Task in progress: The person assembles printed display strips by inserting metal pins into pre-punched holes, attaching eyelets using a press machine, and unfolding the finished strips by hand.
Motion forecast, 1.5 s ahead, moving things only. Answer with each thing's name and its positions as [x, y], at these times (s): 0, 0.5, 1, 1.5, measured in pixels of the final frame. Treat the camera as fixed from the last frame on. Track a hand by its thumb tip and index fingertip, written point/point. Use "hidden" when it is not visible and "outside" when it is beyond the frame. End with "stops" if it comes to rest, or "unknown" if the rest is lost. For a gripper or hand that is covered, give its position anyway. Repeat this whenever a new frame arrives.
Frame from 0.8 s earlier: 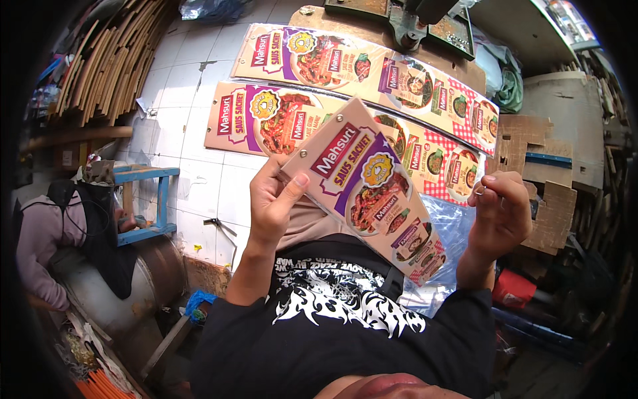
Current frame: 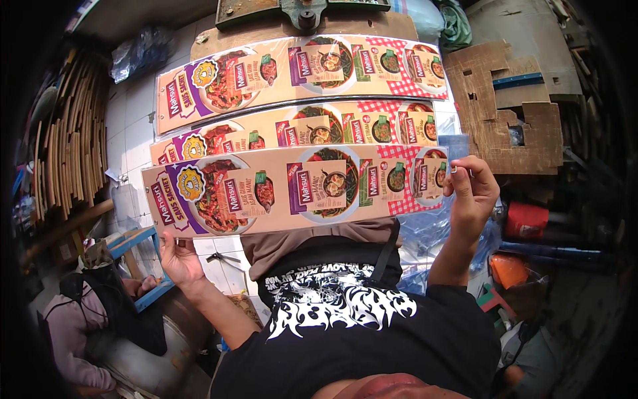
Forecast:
printed Mahsuri sauce display strip: [304, 188] [290, 159] stops
left hand: [164, 234]/[162, 219] [171, 217]/[175, 232] [133, 205]/[125, 182] [173, 111]/[162, 102]
right hand: [455, 168]/[453, 164] [465, 154]/[460, 150] [468, 134]/[463, 130] [438, 87]/[441, 88]

